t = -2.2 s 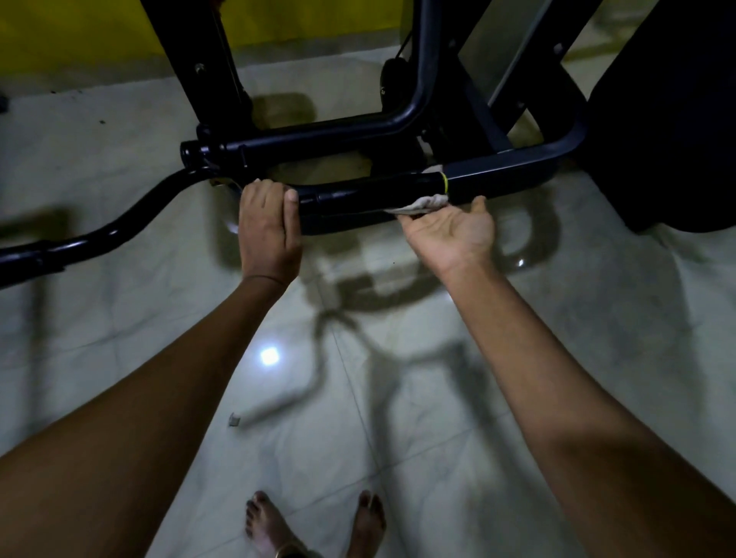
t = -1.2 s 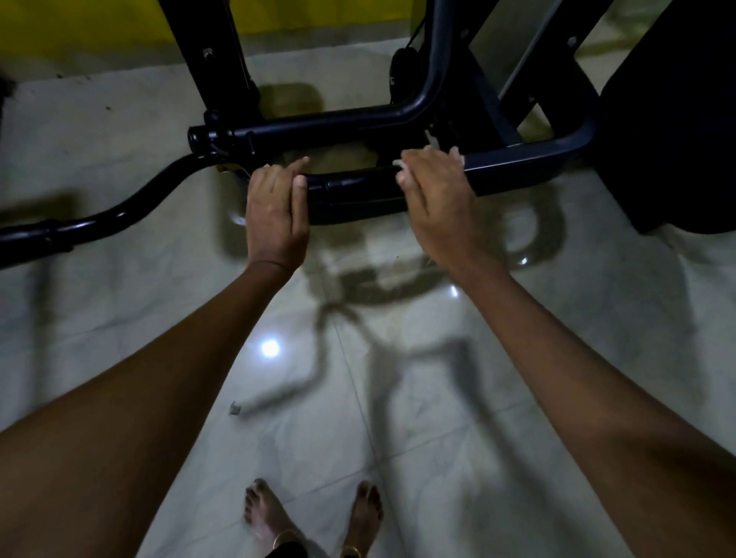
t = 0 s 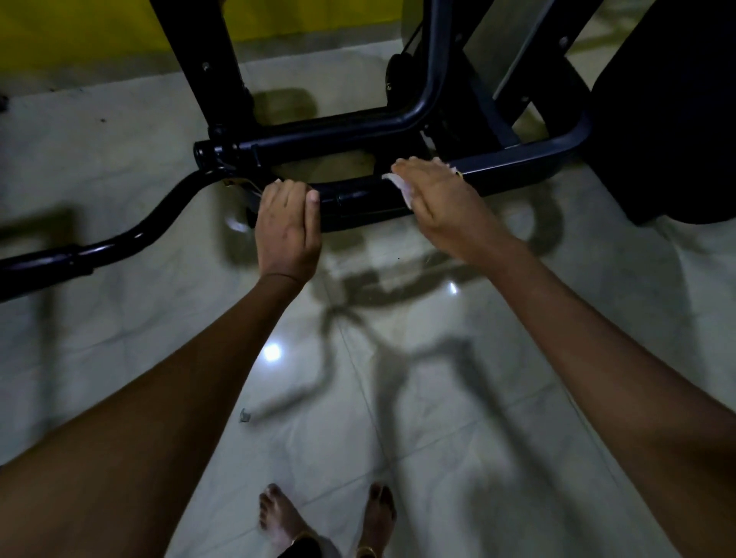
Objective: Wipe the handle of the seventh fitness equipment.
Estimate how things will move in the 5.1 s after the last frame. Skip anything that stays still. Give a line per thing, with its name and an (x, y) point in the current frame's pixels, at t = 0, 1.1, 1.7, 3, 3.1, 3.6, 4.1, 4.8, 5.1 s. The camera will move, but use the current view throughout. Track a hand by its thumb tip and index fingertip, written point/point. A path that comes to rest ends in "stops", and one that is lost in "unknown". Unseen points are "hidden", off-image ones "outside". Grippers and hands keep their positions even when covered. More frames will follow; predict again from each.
white wet wipe: (403, 186) (318, 202) (444, 179) (374, 177) (348, 183) (343, 194) (377, 185) (366, 183) (411, 181)
black curved handlebar: (239, 175) (217, 169) (240, 167) (250, 169) (247, 167) (240, 168) (231, 172) stops
left hand: (305, 188)/(307, 210) (274, 166)/(287, 150) (307, 181)/(299, 169) (291, 186)/(298, 167) (291, 186)/(297, 167) (301, 190)/(302, 169) (301, 189)/(303, 171) (299, 177)/(303, 178) (317, 189)/(313, 189)
right hand: (411, 190)/(390, 166) (345, 214)/(319, 187) (454, 187)/(440, 163) (374, 172)/(378, 188) (362, 180)/(353, 187) (389, 200)/(341, 181) (411, 209)/(369, 202) (385, 209)/(350, 208) (437, 216)/(413, 202)

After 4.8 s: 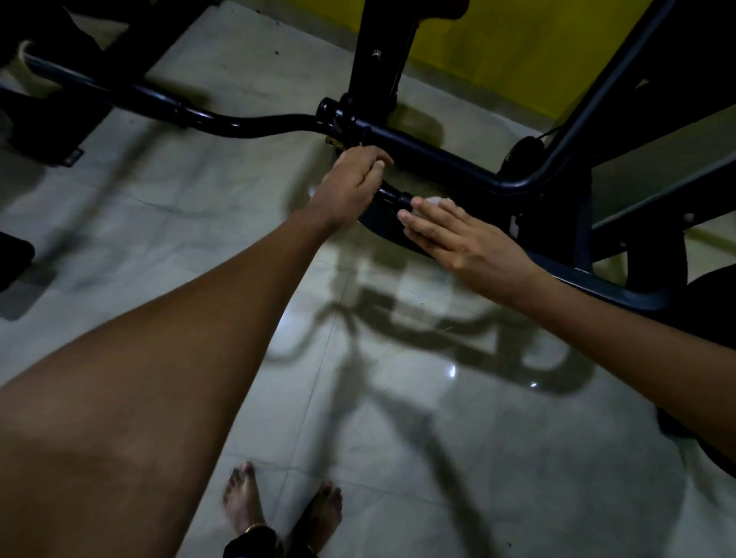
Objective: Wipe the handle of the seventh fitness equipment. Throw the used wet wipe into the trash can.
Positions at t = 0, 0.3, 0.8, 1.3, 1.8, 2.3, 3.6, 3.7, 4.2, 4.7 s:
white wet wipe: (432, 202) (471, 227) (464, 223) (400, 198) (483, 234) (495, 250) hidden hidden hidden hidden
black curved handlebar: (337, 131) (337, 132) (335, 134) (345, 134) (352, 138) (365, 112) hidden hidden hidden hidden
left hand: (383, 165)/(387, 171) (391, 182)/(388, 184) (383, 185)/(379, 192) (379, 185)/(380, 184) (377, 225)/(380, 170) (319, 294)/(335, 222) unknown
right hand: (434, 233)/(406, 215) (472, 267)/(461, 247) (478, 257)/(443, 237) (421, 215)/(408, 174) (497, 254)/(488, 222) (501, 245)/(500, 264) unknown

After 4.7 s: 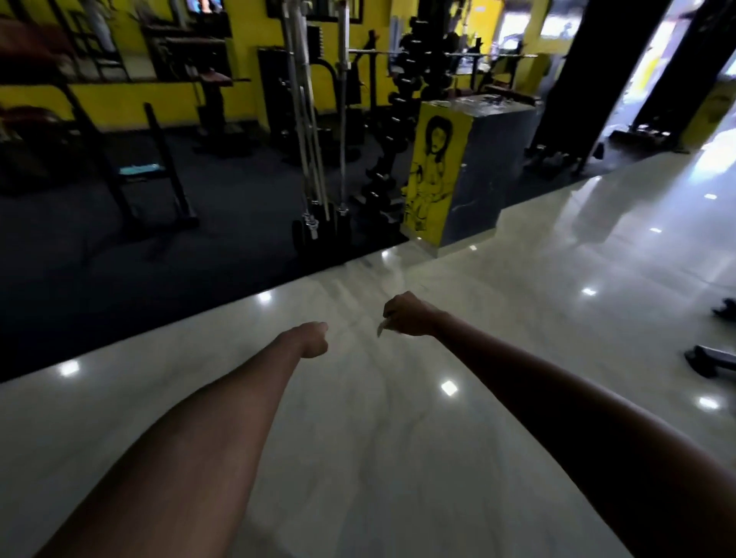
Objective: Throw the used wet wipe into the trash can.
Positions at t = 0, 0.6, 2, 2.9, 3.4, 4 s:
white wet wipe: (382, 327) (240, 270) (44, 193) outside outside outside
left hand: (318, 341)/(322, 321) (196, 287)/(192, 274) (10, 218)/outside outside outside outside
right hand: (382, 326)/(389, 320) (247, 261)/(245, 266) (45, 190)/(49, 191) outside outside outside

